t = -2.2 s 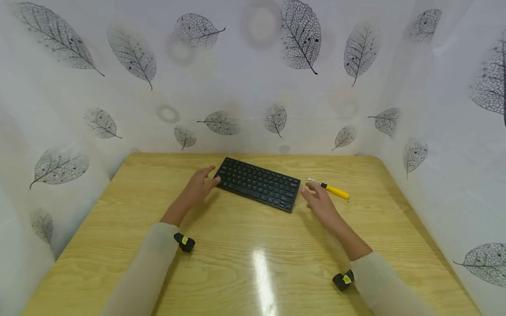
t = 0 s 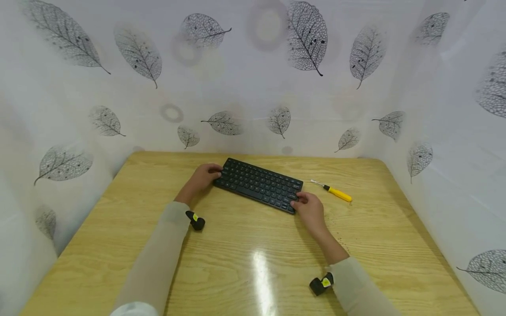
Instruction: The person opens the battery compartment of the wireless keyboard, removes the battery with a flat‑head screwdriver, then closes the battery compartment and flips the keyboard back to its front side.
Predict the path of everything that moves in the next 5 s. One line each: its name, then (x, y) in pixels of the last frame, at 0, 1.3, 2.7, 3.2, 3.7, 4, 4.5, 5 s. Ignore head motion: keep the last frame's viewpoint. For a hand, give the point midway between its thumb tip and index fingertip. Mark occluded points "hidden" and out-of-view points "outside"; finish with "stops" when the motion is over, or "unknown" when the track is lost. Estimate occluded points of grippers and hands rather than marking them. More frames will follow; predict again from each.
black wireless keyboard: (259, 185) (259, 192) (261, 200) (260, 200) (260, 201) (259, 199) (257, 194) (253, 189)
left hand: (221, 171) (217, 189) (215, 197) (215, 192) (217, 189) (216, 185) (214, 174) (212, 165)
right hand: (294, 199) (299, 198) (304, 200) (304, 204) (304, 209) (304, 210) (302, 209) (297, 210)

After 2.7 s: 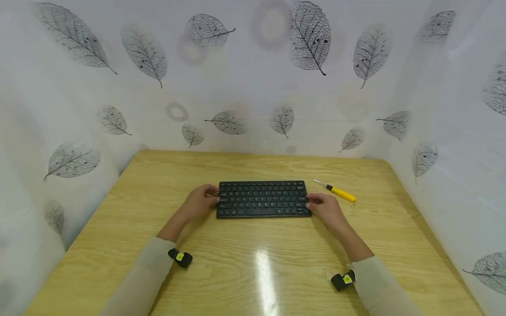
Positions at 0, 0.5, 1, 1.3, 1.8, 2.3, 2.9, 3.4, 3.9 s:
black wireless keyboard: (263, 199) (263, 199) (262, 200) (262, 198) (260, 193) (256, 188) (253, 182) (253, 178) (254, 174)
left hand: (218, 195) (218, 190) (220, 188) (220, 184) (217, 173) (216, 164) (219, 150) (225, 140) (234, 130)
right hand: (306, 200) (306, 204) (306, 208) (306, 209) (304, 209) (300, 210) (292, 210) (287, 210) (279, 210)

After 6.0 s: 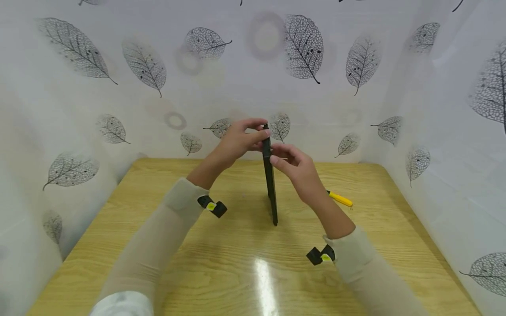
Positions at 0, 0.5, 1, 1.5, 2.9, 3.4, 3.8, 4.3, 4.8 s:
black wireless keyboard: (270, 176) (273, 176) (274, 175) (278, 175) (299, 175) (311, 179) (310, 184) (294, 191) (284, 196)
left hand: (269, 127) (274, 127) (274, 125) (274, 147) (295, 172) (300, 183) (292, 190) (277, 195) (261, 198)
right hand: (271, 153) (270, 148) (274, 147) (284, 147) (320, 151) (344, 158) (351, 171) (338, 185) (328, 196)

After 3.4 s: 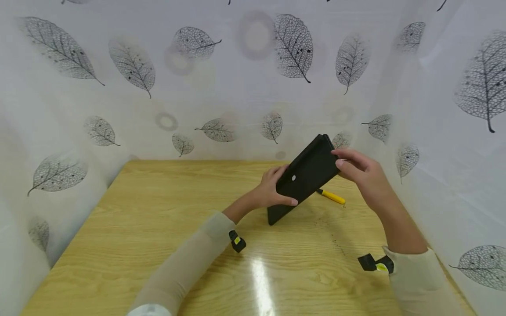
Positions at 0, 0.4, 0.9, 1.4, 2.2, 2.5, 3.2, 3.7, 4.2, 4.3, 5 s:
black wireless keyboard: (303, 178) (302, 183) (286, 190) (277, 195) (259, 202) (257, 204) stops
left hand: (292, 182) (285, 189) (270, 194) (254, 198) (238, 201) (237, 202) (237, 202) (258, 195) (277, 191) (279, 191) (285, 191)
right hand: (335, 157) (342, 169) (330, 184) (320, 195) (301, 209) (299, 212) (300, 214) (299, 204) (297, 195) (297, 194) (293, 190)

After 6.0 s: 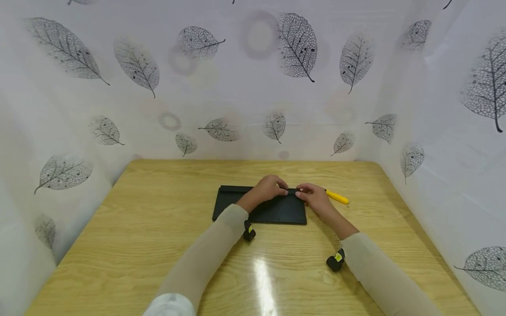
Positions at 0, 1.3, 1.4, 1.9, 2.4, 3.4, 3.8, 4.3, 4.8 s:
small black battery cover: (288, 190) (289, 191) (289, 191) (290, 189) (275, 181) (248, 177) (240, 177) (234, 178) (234, 178)
left hand: (289, 191) (289, 192) (289, 191) (288, 188) (273, 181) (246, 177) (239, 176) (232, 177) (232, 176)

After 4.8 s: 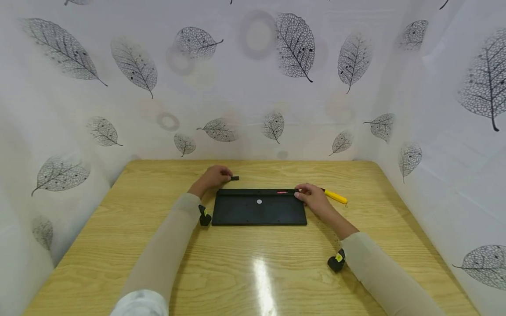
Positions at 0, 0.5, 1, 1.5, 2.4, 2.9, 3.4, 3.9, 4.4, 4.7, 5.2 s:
left hand: (231, 177) (232, 176) (242, 179) (258, 186) (277, 192) stops
right hand: (295, 192) (295, 192) (295, 192) (295, 192) (295, 191) (301, 189) (324, 185) (335, 190) (336, 198) (337, 196) (338, 186)

